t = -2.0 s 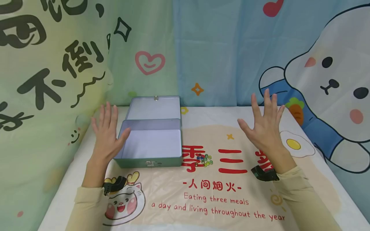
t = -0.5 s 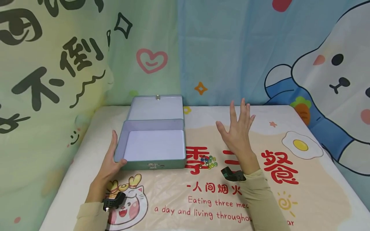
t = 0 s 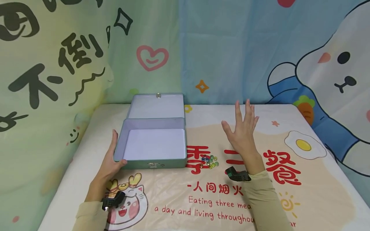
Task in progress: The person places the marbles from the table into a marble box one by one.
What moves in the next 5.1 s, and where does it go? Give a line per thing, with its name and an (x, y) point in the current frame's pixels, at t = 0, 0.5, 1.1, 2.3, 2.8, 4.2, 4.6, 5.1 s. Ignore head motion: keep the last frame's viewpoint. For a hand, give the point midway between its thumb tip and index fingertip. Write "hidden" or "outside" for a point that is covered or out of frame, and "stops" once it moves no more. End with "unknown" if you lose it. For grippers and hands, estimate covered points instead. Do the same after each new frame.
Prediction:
right hand: (232, 112) (227, 116) (218, 124) (215, 134) (214, 138) (206, 154) stops

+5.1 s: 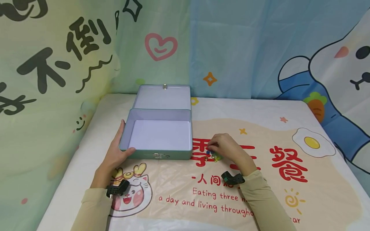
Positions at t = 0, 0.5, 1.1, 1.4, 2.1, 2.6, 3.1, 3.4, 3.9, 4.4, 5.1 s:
clear glass marble: hidden hidden hidden hidden hidden hidden (209, 141) (209, 138) (203, 133) (194, 128) (167, 135)
right hand: (211, 147) (212, 146) (213, 143) (213, 144) (213, 146) (213, 144) (212, 141) (211, 139) (206, 134) (196, 129) (171, 135)

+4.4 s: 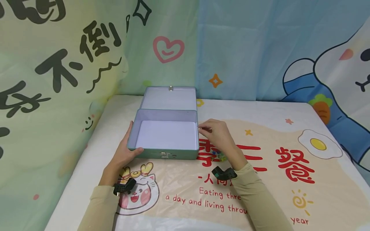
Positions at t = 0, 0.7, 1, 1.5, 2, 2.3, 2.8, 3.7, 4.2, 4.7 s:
clear glass marble: (200, 128) (174, 135) (164, 138) (154, 144) (156, 144) (158, 142) (160, 140) stops
right hand: (202, 129) (177, 135) (169, 138) (159, 145) (161, 144) (163, 142) (165, 140) (167, 131) (196, 127) (214, 125)

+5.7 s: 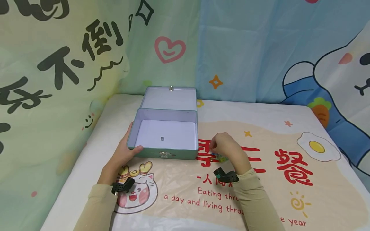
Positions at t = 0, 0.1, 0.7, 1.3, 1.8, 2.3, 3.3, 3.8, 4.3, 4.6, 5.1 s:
blue glass marble: hidden hidden hidden hidden hidden hidden (207, 142) (204, 134) (195, 127) (178, 127) (166, 134)
right hand: (214, 150) (214, 151) (213, 152) (212, 149) (212, 147) (212, 146) (211, 142) (207, 135) (198, 129) (183, 130) (171, 135)

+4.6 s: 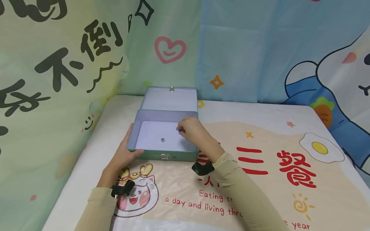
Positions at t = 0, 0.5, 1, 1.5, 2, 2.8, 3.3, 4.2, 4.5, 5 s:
blue glass marble: (178, 129) (166, 136) (166, 139) hidden hidden (167, 140) stops
right hand: (183, 131) (171, 136) (170, 138) (170, 138) (171, 139) (174, 134) (191, 126) (225, 141) (229, 147) (231, 152)

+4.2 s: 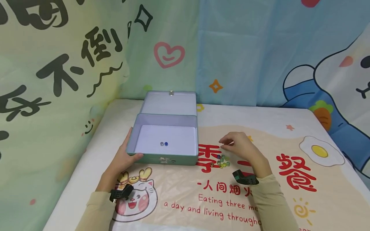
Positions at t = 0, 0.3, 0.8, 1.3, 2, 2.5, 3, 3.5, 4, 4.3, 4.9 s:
yellowish glass marble: (227, 158) (227, 158) (227, 158) (226, 157) (226, 156) (226, 150) (224, 147) (222, 144) (221, 144) (220, 143) (217, 140)
right hand: (224, 144) (228, 150) (229, 155) (229, 157) (229, 155) (229, 151) (227, 147) (224, 147) (224, 146) (223, 145) (219, 140)

